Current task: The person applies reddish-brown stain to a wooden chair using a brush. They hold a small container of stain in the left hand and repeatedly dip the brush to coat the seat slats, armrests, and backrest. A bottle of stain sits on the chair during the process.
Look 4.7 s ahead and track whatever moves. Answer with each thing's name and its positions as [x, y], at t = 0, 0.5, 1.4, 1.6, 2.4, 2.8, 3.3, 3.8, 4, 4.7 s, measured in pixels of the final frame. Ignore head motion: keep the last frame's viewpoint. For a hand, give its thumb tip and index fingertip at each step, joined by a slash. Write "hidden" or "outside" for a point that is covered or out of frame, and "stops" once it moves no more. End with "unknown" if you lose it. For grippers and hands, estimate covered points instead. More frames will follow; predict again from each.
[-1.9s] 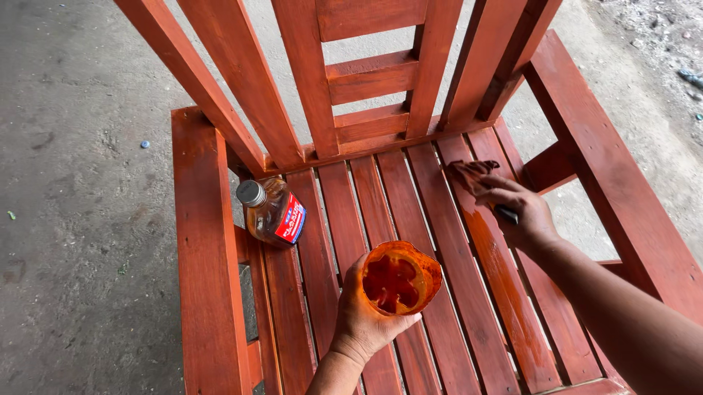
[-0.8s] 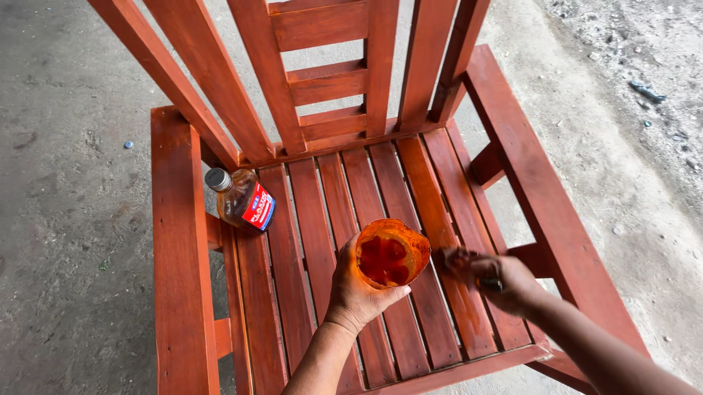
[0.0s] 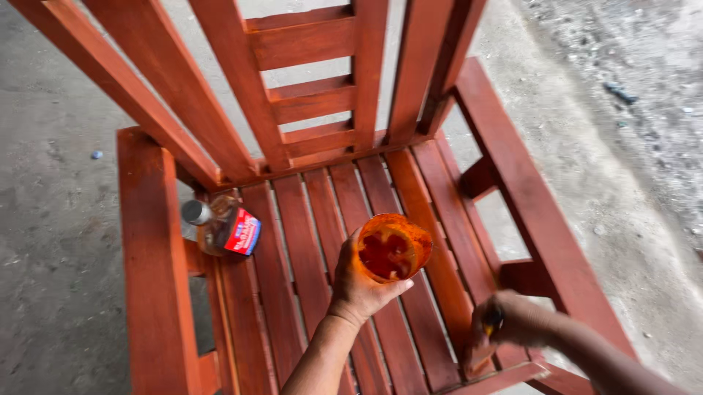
orange-stained cut plastic bottle cup: [392, 249] [356, 224] [408, 285] [408, 298] [368, 242] [351, 220] [337, 231] [335, 229] [329, 227] [355, 255]
paintbrush with yellow and black handle: [483, 338] [440, 158] [497, 327] [500, 356] [463, 239] [451, 176] [389, 196] [428, 188] [415, 185] [444, 297]
left hand: [409, 282]/[373, 227] [371, 257]/[338, 203] [427, 322]/[382, 261] [428, 335]/[381, 273] [387, 277]/[350, 221] [367, 252]/[336, 199] [355, 254]/[321, 208] [354, 252]/[318, 205] [350, 254]/[315, 206] [375, 287]/[332, 235]
right hand: [489, 339]/[483, 338] [442, 164]/[438, 162] [507, 344]/[498, 342] [513, 368]/[503, 371] [464, 246]/[463, 242] [473, 171]/[470, 168] [402, 201]/[406, 196] [449, 181]/[450, 178] [422, 179]/[430, 181] [452, 299]/[457, 300]

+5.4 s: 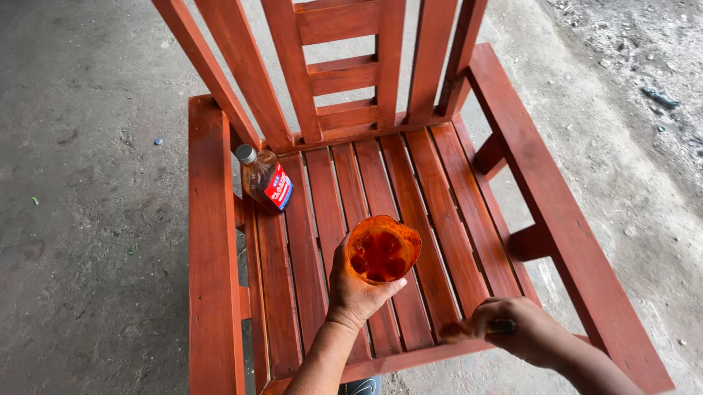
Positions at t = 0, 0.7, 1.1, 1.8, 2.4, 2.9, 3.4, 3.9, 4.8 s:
orange-stained cut plastic bottle cup: [382, 250] [352, 207] [352, 207] [343, 213] [345, 212] [352, 223] [336, 211] [341, 206] [327, 220]
paintbrush with yellow and black handle: [475, 328] [407, 141] [427, 216] [406, 195] [399, 199] [440, 345] [405, 179] [388, 155] [379, 219]
left hand: [403, 281]/[361, 232] [370, 235]/[337, 191] [371, 233]/[336, 192] [363, 237]/[328, 199] [363, 236]/[328, 198] [372, 248]/[335, 211] [357, 235]/[318, 197] [358, 231]/[322, 191] [347, 242]/[310, 209]
right hand: [481, 333]/[476, 328] [406, 152]/[404, 147] [433, 228]/[429, 224] [408, 199]/[404, 194] [408, 214]/[403, 209] [445, 353]/[452, 353] [411, 190]/[407, 187] [394, 166]/[392, 165] [383, 230]/[379, 228]

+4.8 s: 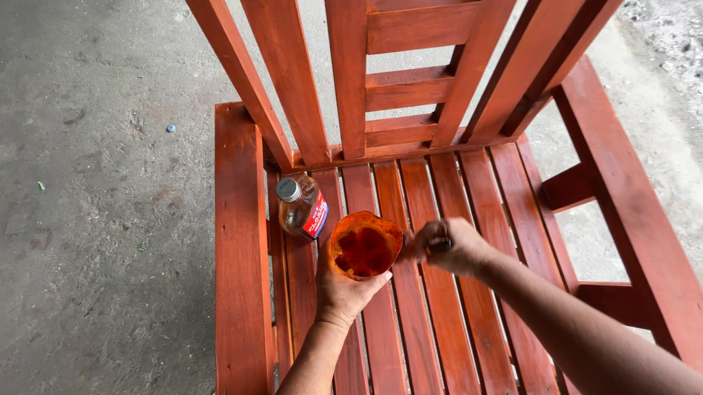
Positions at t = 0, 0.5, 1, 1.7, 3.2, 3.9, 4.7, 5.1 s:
orange-stained cut plastic bottle cup: [365, 246] [369, 266] [353, 263] [360, 262] [335, 313] [346, 340] [375, 367] [359, 357]
paintbrush with yellow and black handle: [422, 246] [436, 375] [402, 199] [391, 182] [404, 365] outside outside [402, 375]
left hand: [387, 273]/[346, 232] [393, 294]/[350, 250] [381, 287]/[336, 247] [391, 280]/[342, 244] [372, 332]/[311, 300] [382, 371]/[317, 322] outside/[347, 341] [392, 391]/[328, 335]
right hand: [426, 258]/[422, 257] [451, 388]/[452, 388] [411, 215]/[413, 217] [397, 192]/[389, 194] [424, 378]/[416, 374] outside outside [394, 386]/[394, 371]

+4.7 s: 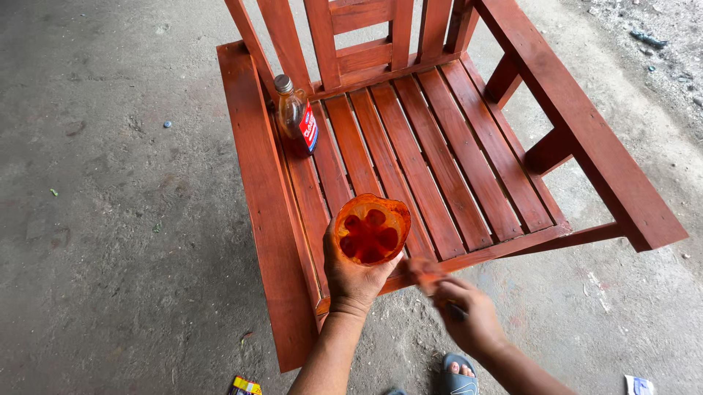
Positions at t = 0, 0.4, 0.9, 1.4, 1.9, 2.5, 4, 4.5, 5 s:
orange-stained cut plastic bottle cup: [371, 230] [357, 225] [354, 218] [349, 219] [344, 212] [347, 206] [347, 205] [342, 203] [341, 201]
paintbrush with yellow and black handle: [435, 285] [398, 255] [425, 238] [420, 244] [371, 266] [366, 270] [379, 268] [370, 282] [364, 283]
left hand: [401, 252]/[346, 214] [388, 247]/[331, 211] [384, 240]/[327, 205] [377, 238]/[322, 207] [373, 232]/[316, 203] [373, 227]/[319, 197] [376, 229]/[322, 199] [373, 225]/[320, 198] [373, 221]/[316, 198]
right hand: [442, 295]/[443, 293] [393, 264]/[391, 253] [422, 245]/[424, 238] [412, 249]/[416, 242] [361, 282]/[360, 274] [359, 285]/[359, 278] [360, 284]/[364, 278] [380, 279]/[373, 285] [368, 283]/[364, 288]

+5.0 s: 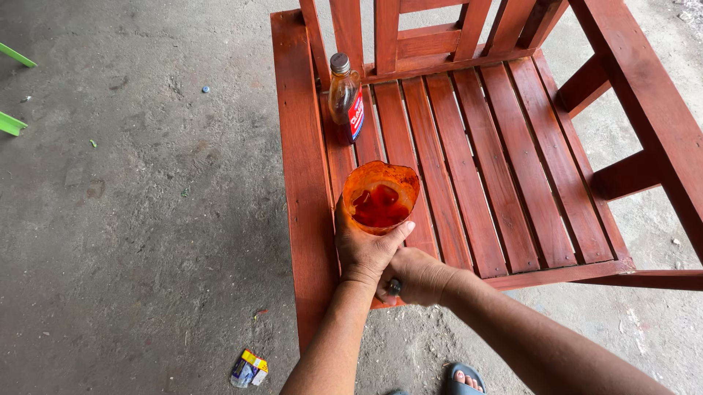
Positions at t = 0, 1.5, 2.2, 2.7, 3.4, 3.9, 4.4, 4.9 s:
orange-stained cut plastic bottle cup: [380, 197] [383, 192] [402, 212] [403, 216] [411, 220] [387, 197] [398, 197] [388, 192]
paintbrush with yellow and black handle: [392, 287] [409, 263] [485, 181] [414, 230] [480, 180] [494, 212] [415, 256] [417, 248]
left hand: [412, 225]/[354, 190] [411, 223]/[358, 184] [417, 242]/[375, 199] [432, 244]/[396, 205] [430, 241]/[395, 204] [408, 229]/[361, 188] [417, 232]/[366, 181] [412, 225]/[358, 179]
right hand: [396, 288]/[391, 293] [401, 266]/[403, 259] [476, 197]/[476, 189] [413, 230]/[406, 230] [485, 176]/[491, 170] [513, 203]/[506, 204] [407, 246]/[413, 241] [408, 253]/[410, 248]

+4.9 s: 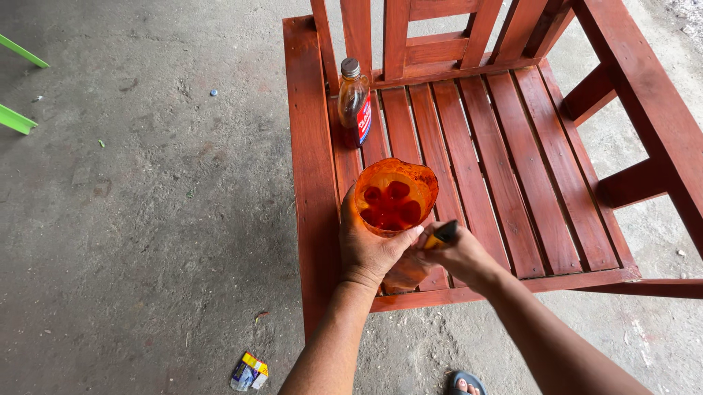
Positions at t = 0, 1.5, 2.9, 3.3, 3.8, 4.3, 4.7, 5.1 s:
orange-stained cut plastic bottle cup: [394, 196] [415, 202] [415, 198] [421, 203] [433, 206] [427, 206] [427, 208] [432, 203]
paintbrush with yellow and black handle: [422, 252] [607, 254] [403, 330] [602, 297] [626, 232] [612, 227] [583, 279] [424, 331]
left hand: [418, 229]/[364, 183] [438, 233]/[392, 187] [441, 231]/[393, 189] [447, 236]/[401, 189] [457, 240]/[412, 190] [453, 240]/[408, 190] [452, 240]/[407, 194] [457, 238]/[408, 188]
right hand: [413, 258]/[415, 253] [608, 252]/[606, 250] [408, 336]/[409, 330] [586, 294]/[593, 294] [622, 236]/[628, 231] [606, 241]/[605, 237] [568, 265]/[574, 267] [431, 355]/[427, 335]

